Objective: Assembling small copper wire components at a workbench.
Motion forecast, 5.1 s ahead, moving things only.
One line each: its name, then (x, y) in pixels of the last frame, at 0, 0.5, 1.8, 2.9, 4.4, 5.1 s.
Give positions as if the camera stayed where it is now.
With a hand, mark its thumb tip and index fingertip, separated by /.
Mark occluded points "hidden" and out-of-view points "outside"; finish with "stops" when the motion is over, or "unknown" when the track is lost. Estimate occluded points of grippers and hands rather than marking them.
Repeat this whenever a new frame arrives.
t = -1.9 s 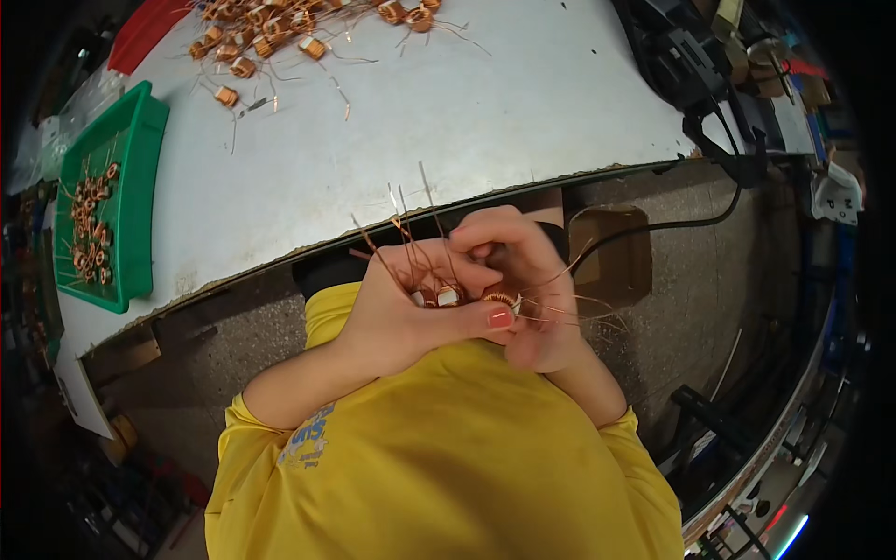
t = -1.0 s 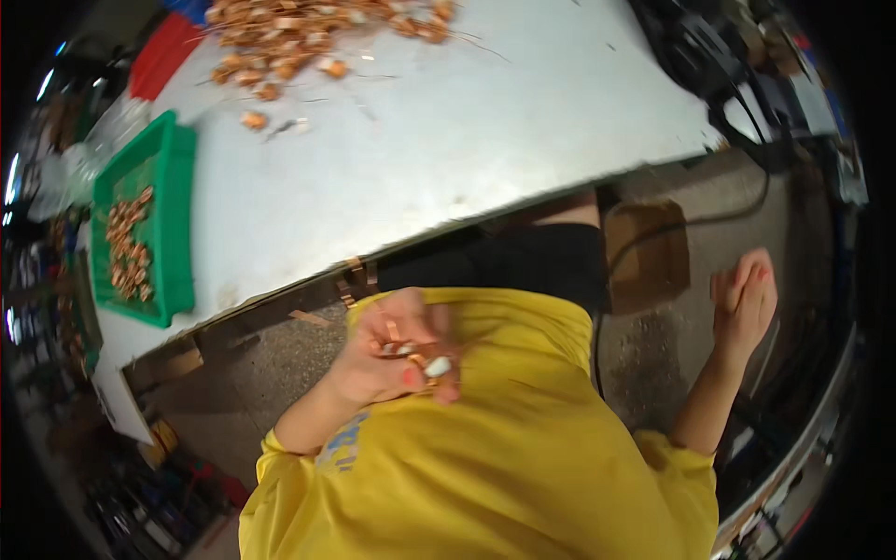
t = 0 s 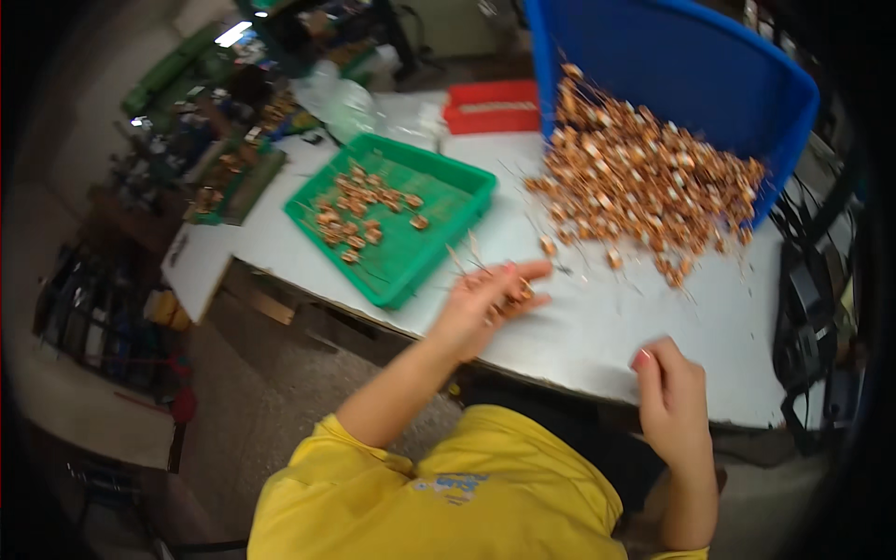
bunch of copper wire coils: (510, 298) (482, 302) (565, 433) (578, 432) (571, 467) (554, 441)
copper coil with white tape: (547, 246) hidden (609, 414) (620, 435) (606, 471) (584, 454)
left hand: (512, 273)/(511, 302) (500, 295)/(490, 296) (593, 411)/(605, 406) (603, 442)/(618, 429) (590, 497)/(595, 471) (567, 467)/(574, 435)
right hand: (650, 358)/(650, 370) (548, 240)/(551, 235) (608, 434)/(615, 406) (612, 474)/(670, 394) (606, 457)/(591, 445) (794, 486)/(783, 492)

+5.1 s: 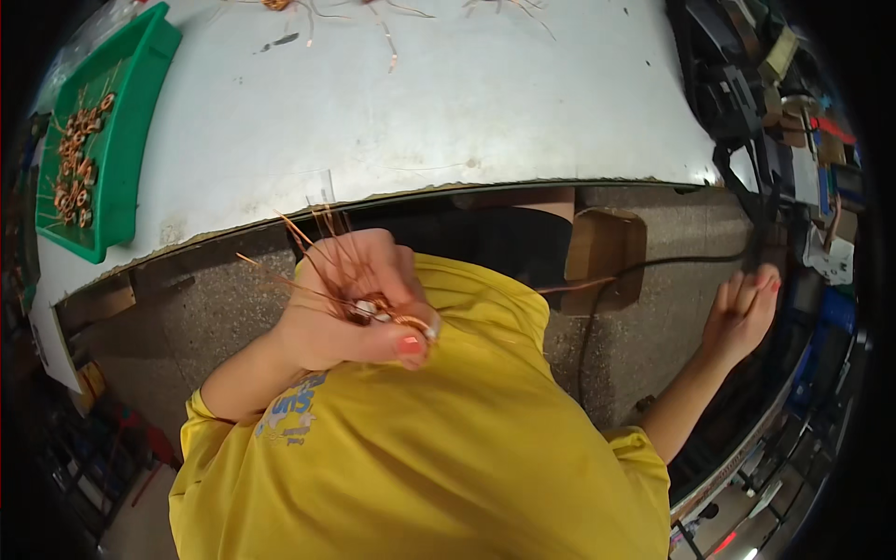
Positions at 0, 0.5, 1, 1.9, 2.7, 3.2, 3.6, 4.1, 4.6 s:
bunch of copper wire coils: (368, 309) (295, 292) (366, 290) (295, 151) (327, 171) (331, 147) (270, 163) (325, 221) (330, 248)
copper coil with white tape: (417, 329) (372, 248) (405, 278) hidden hidden hidden hidden hidden hidden
copper coil with white tape: outside outside outside outside (407, 8) (456, 31) (474, 57) (481, 150) (462, 180)
left hand: (414, 339)/(395, 283) (375, 296)/(388, 186) (447, 283)/(455, 271) (346, 141)/(340, 136) (359, 158)/(347, 142) (366, 129)/(345, 131) (273, 91)/(285, 107) (340, 115)/(365, 154) (396, 207)/(337, 229)
right hand: (773, 278)/(760, 284) (688, 235)/(668, 248) unknown

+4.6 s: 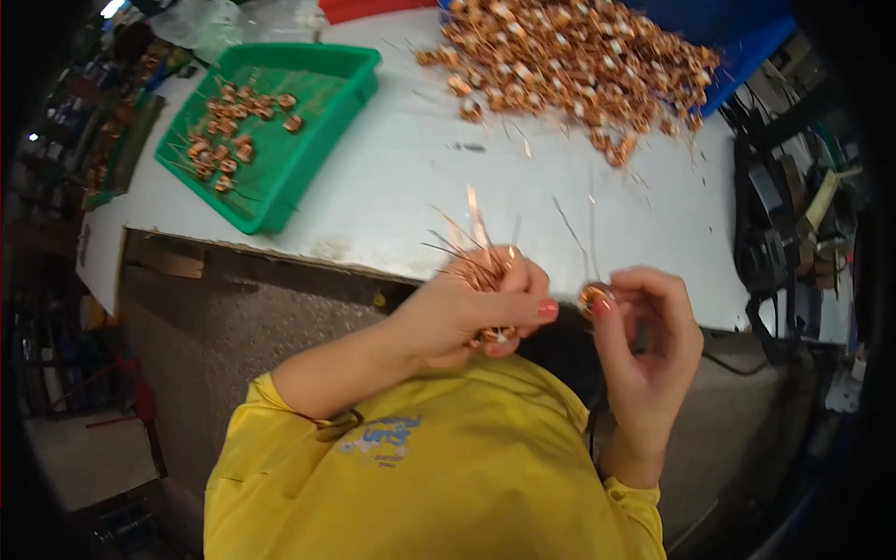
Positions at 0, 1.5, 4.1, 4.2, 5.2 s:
bunch of copper wire coils: (493, 315) (520, 368) (521, 412) (518, 414) (495, 403)
copper coil with white tape: (595, 298) (580, 364) (558, 437) (555, 439) (525, 404)
left hand: (545, 303)/(501, 305) (555, 368)/(563, 348) (534, 464)/(560, 429) (533, 467)/(562, 434) (521, 424)/(540, 386)
right hand: (603, 310)/(618, 284) (568, 403)/(638, 309) (723, 383)/(708, 379) (718, 381)/(702, 378) (666, 379)/(648, 379)

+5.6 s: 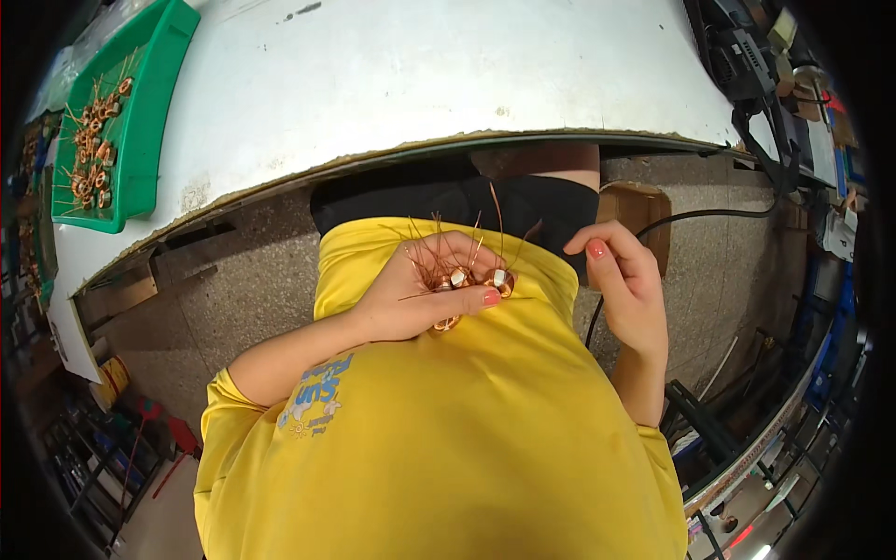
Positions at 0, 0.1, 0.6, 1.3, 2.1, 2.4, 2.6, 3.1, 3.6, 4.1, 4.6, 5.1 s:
bunch of copper wire coils: (451, 291) (439, 278) (359, 223) (164, 25) hidden hidden hidden hidden hidden hidden hidden hidden
copper coil with white tape: (500, 281) (487, 263) (428, 178) outside hidden hidden hidden hidden hidden hidden hidden hidden
copper coil with white tape: outside outside outside outside outside outside outside outside outside outside (571, 247) (538, 250)
left hand: (490, 300)/(498, 269) (482, 292)/(486, 269) (416, 191)/(413, 168) outside unknown
right hand: (592, 252)/(575, 258) (590, 249)/(574, 254) (567, 231)/(553, 238) (575, 231)/(564, 239) (580, 228)/(565, 238) (579, 232)/(565, 241) (572, 236)/(560, 238) (563, 233)/(557, 240) (557, 238)/(552, 243) (575, 214)/(555, 215) (544, 277)/(587, 177) (507, 336)/(591, 131)

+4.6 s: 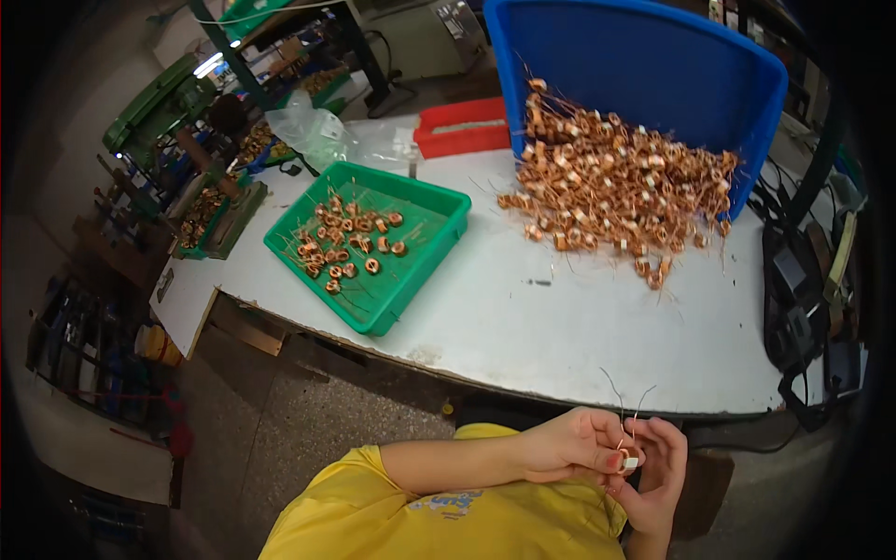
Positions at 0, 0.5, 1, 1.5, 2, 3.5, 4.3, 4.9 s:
copper coil with white tape: (629, 459) (609, 457) (627, 459) (626, 468) (622, 468) hidden hidden hidden
copper coil with white tape: (654, 280) (654, 280) (654, 280) (654, 280) (654, 280) (654, 280) (667, 301) (676, 316)
left hand: (618, 462)/(625, 447) (599, 464)/(625, 447) (617, 459)/(632, 449) (612, 472)/(628, 453) (605, 480)/(620, 457) (580, 306)/(568, 313) (608, 346)/(597, 354) (605, 317)/(601, 337)
right hand: (610, 479)/(650, 429) (580, 501)/(656, 407) (603, 502)/(669, 408) (600, 512)/(661, 406) (605, 460)/(619, 424) (710, 455)/(690, 468) (643, 249)/(645, 238) (681, 306)/(698, 276)

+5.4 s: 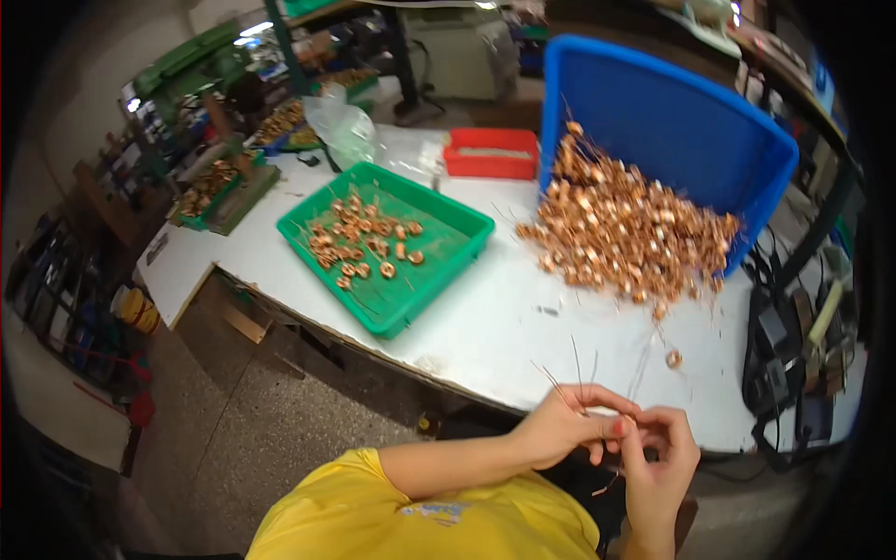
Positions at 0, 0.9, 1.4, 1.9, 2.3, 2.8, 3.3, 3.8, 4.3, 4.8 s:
copper coil with white tape: hidden hidden (584, 452) (584, 452) (586, 456) (571, 486) (565, 466) (575, 481) (588, 480) hidden
copper coil with white tape: hidden (613, 455) (619, 462) (622, 462) (627, 464) (618, 500) (601, 486) (608, 482) (616, 479) (624, 447)
copper coil with white tape: (673, 360) (673, 360) (673, 360) (673, 360) (673, 360) (673, 360) (673, 360) (673, 360) (709, 362) (665, 437)
left hand: (621, 426)/(631, 412) (596, 461)/(612, 445) (608, 467)/(619, 455) (609, 475)/(615, 457) (614, 478)/(618, 462) (589, 520)/(590, 501) (567, 499)/(566, 475) (581, 518)/(589, 516) (616, 459)/(615, 478) (623, 433)/(636, 442)
right hand: (630, 431)/(639, 425) (582, 492)/(647, 402) (607, 496)/(673, 415) (588, 509)/(660, 410) (607, 494)/(653, 424) (620, 484)/(606, 471) (768, 510)/(760, 512) (681, 384)/(684, 375) (694, 382)/(705, 359) (639, 470)/(669, 438)

